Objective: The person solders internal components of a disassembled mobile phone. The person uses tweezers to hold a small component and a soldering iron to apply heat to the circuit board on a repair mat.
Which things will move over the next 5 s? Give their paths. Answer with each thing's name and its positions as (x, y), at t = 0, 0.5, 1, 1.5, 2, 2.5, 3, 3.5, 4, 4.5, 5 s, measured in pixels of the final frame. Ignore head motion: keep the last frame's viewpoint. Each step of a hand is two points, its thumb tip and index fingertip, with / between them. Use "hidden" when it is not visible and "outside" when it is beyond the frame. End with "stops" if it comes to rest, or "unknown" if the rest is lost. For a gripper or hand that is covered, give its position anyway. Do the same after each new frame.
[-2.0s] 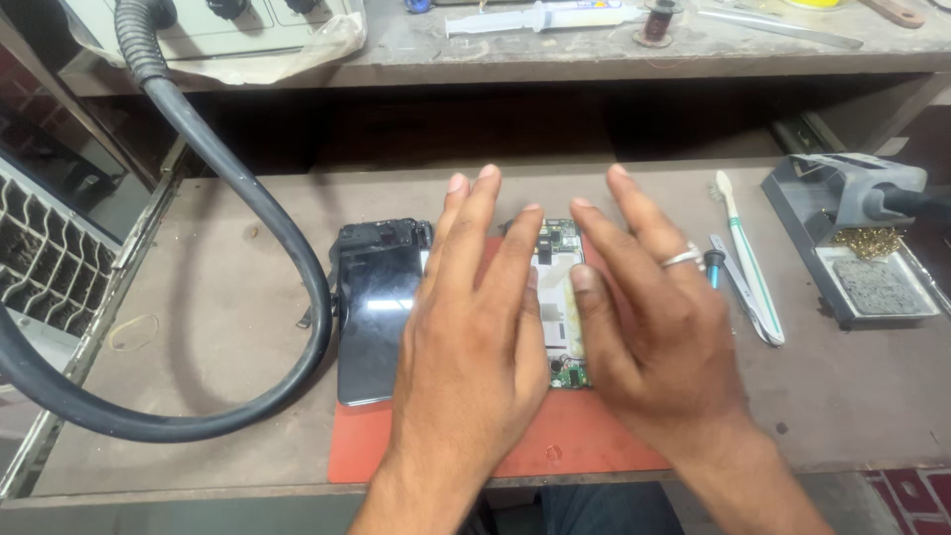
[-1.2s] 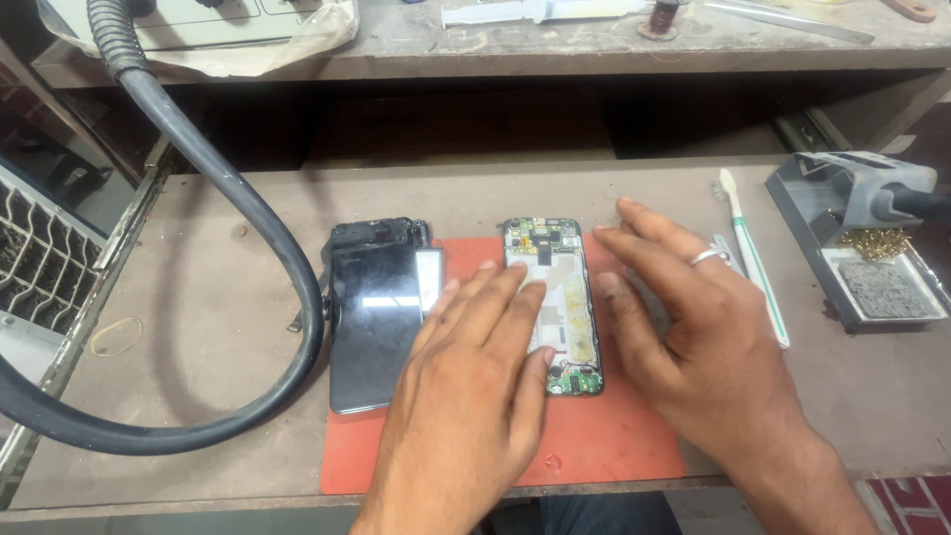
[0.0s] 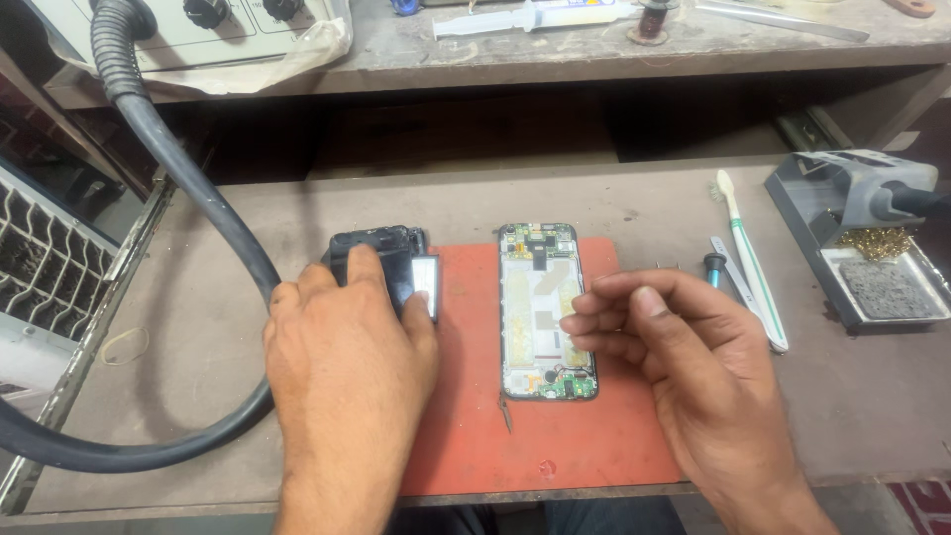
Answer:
black phone display panel: (389, 279) (393, 273) (351, 273) (346, 279) (358, 283) (379, 300) (364, 341) stops
small green circuit board: (566, 386) (566, 386) (566, 386) (566, 386) (566, 386) (566, 386) (566, 386) (566, 391) (568, 391) (569, 391) (592, 357)
left hand: (412, 307)/(360, 285) (416, 301)/(366, 284) (390, 274)/(308, 249) (381, 280)/(294, 240) (392, 285)/(309, 248) (405, 304)/(335, 270) (547, 374)/(555, 351) (539, 398)/(555, 365) (541, 413)/(535, 389) (551, 406)/(548, 391) (520, 361)/(549, 326)
right hand: (647, 296)/(602, 291) (636, 305)/(599, 297) (448, 323)/(437, 245) (427, 322)/(428, 260) (449, 336)/(469, 245) (489, 297)/(496, 256) (596, 359)/(579, 338) (590, 414)/(587, 384) (585, 417)/(582, 390) (588, 408)/(585, 382) (606, 364)/(604, 361)

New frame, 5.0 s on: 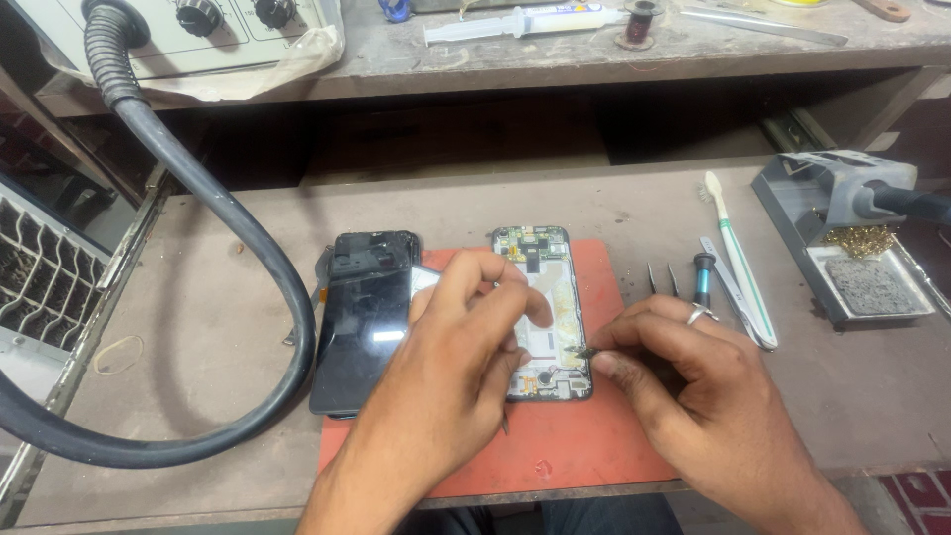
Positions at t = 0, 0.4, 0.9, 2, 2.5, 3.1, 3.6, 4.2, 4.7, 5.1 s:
small green circuit board: (585, 352) (595, 337) (594, 338) (601, 356) (591, 369) (591, 368) (611, 348) (614, 349) (609, 351) (592, 357)
left hand: (514, 356)/(542, 321) (541, 380)/(547, 359) (561, 371)/(549, 373) (551, 373)/(559, 378) (526, 373)/(547, 374) (545, 366)/(525, 385) (565, 361)/(562, 358) (545, 389)/(555, 359) (585, 440)/(574, 377) (518, 369)/(525, 334)
right hand: (599, 359)/(597, 355) (613, 352)/(614, 336) (608, 351)/(607, 338) (626, 370)/(611, 356) (618, 381)/(603, 364) (615, 379)/(601, 367) (628, 360)/(628, 359) (627, 358)/(623, 359) (627, 362)/(625, 360) (612, 373)/(613, 361)

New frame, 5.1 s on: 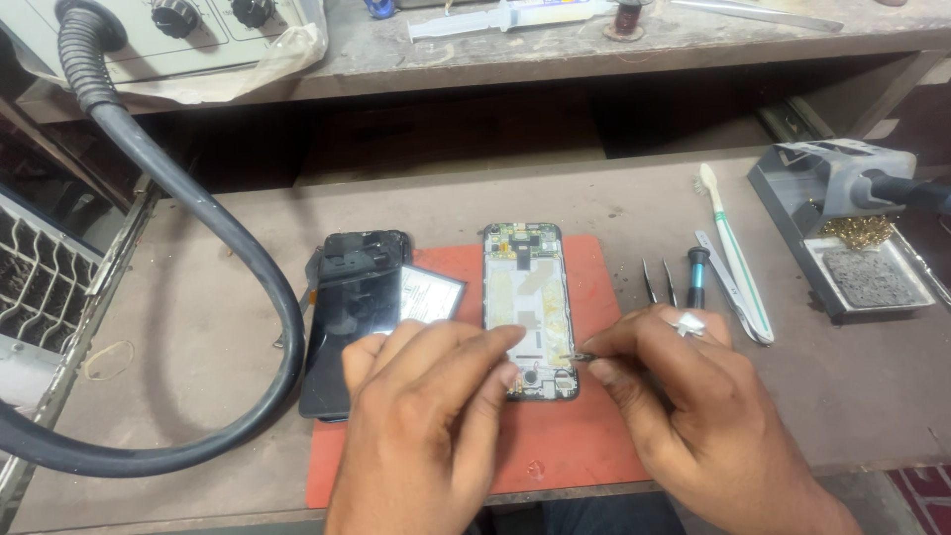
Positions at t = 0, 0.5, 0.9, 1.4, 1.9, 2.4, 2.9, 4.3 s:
opened phone chassis: (529, 309) (529, 309) (529, 309) (529, 309) (524, 299) (524, 307) (564, 318) (566, 328)
small green circuit board: (584, 357) (558, 370) (553, 367) (533, 363) (530, 372) (529, 368) (522, 361) (468, 309)
left hand: (508, 371)/(515, 335) (532, 389)/(532, 366) (525, 384)/(526, 365) (508, 379)/(506, 360) (501, 384)/(511, 365) (494, 364)/(514, 353) (494, 350)/(513, 343) (465, 321)/(472, 293)
right hand: (606, 372)/(606, 360) (587, 386)/(589, 371) (578, 388)/(580, 348) (602, 358)/(582, 332) (604, 331)/(502, 322) (599, 299)/(466, 312) (605, 347)/(512, 297) (583, 379)/(558, 290)

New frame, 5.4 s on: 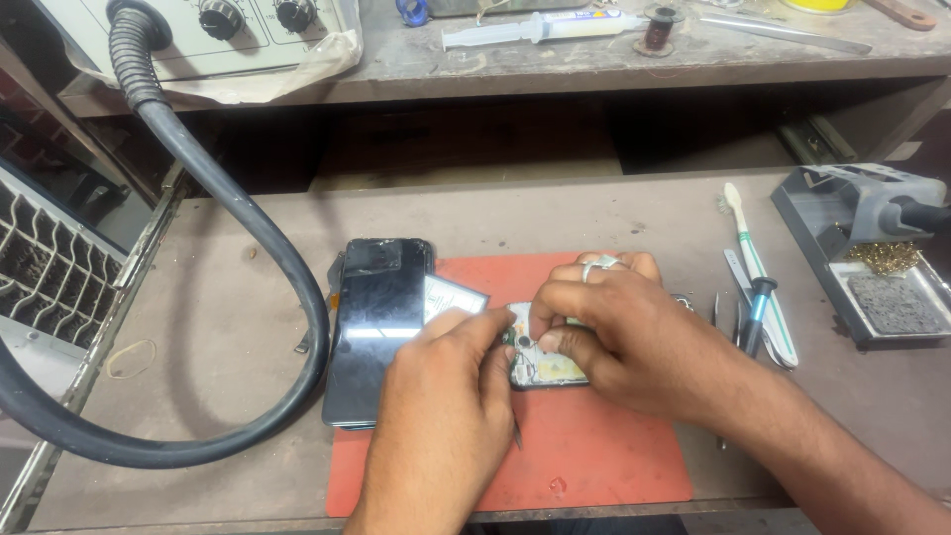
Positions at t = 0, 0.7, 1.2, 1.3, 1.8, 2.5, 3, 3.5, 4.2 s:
opened phone chassis: (572, 354) (588, 336) (587, 334) (588, 335) (589, 333) (588, 334) (585, 332) (587, 331) (590, 338)
small green circuit board: (508, 337) (483, 321) (503, 343) (507, 350) (511, 354) (520, 353) stops
left hand: (506, 344)/(510, 315) (480, 331)/(485, 298) (490, 323)/(501, 299) (495, 330)/(508, 303) (498, 327)/(505, 306) (493, 337)/(505, 309) (507, 372)/(519, 323) (515, 371)/(518, 335) (517, 375)/(517, 335)
right hand: (546, 342)/(543, 339) (561, 353)/(545, 319) (576, 353)/(550, 326) (562, 352)/(544, 330) (564, 351)/(543, 330) (576, 349)/(539, 326) (578, 354)/(547, 329) (570, 346)/(536, 319) (559, 351)/(545, 334)

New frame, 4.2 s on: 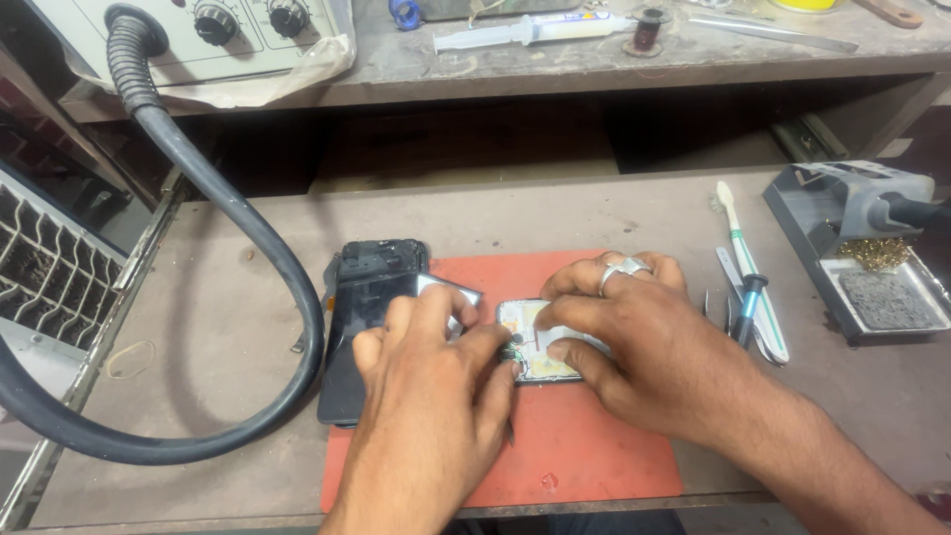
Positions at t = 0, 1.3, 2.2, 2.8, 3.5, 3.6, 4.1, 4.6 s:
opened phone chassis: (578, 337) (574, 357) (569, 384) (596, 370) stops
small green circuit board: (513, 357) (520, 304) (534, 290) (537, 293) (558, 288) stops
blue-handled soldering iron: (927, 215) (927, 215) (927, 215) (927, 215) (927, 215) outside outside outside
left hand: (508, 376)/(508, 336) (496, 315)/(504, 289) (528, 320)/(520, 297) (530, 324)/(525, 305) (551, 314)/(540, 304) (623, 298)/(627, 271) outside outside
right hand: (549, 351)/(536, 334) (543, 375)/(583, 272) (573, 342)/(610, 341) (620, 335)/(643, 301) outside outside outside outside

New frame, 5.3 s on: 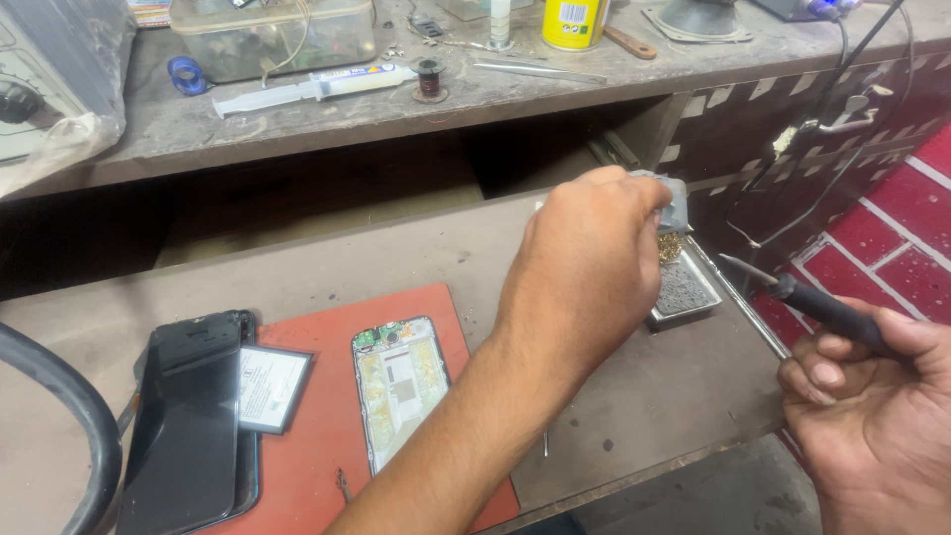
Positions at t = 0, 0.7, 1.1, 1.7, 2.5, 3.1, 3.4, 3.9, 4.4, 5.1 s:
blue-handled soldering iron: (880, 334) (825, 322) (781, 304) (748, 288) (741, 279) (749, 281) (753, 285) (745, 291) (741, 293) (750, 290)
left hand: (653, 213)/(670, 195) (615, 274)/(631, 254) (615, 309)/(610, 296) (591, 313)/(572, 306) (617, 400)/(608, 387) (614, 403)/(609, 398) (600, 396)/(603, 398) (597, 319)/(604, 318) (608, 338)/(590, 311) (608, 345)/(582, 317)
right hand: (897, 331)/(848, 324) (747, 294)/(764, 261) (694, 278)/(702, 247) (677, 274)/(687, 238) (673, 274)/(682, 240) (676, 270)/(686, 241) (680, 271)/(691, 245) (674, 279)/(684, 247) stops

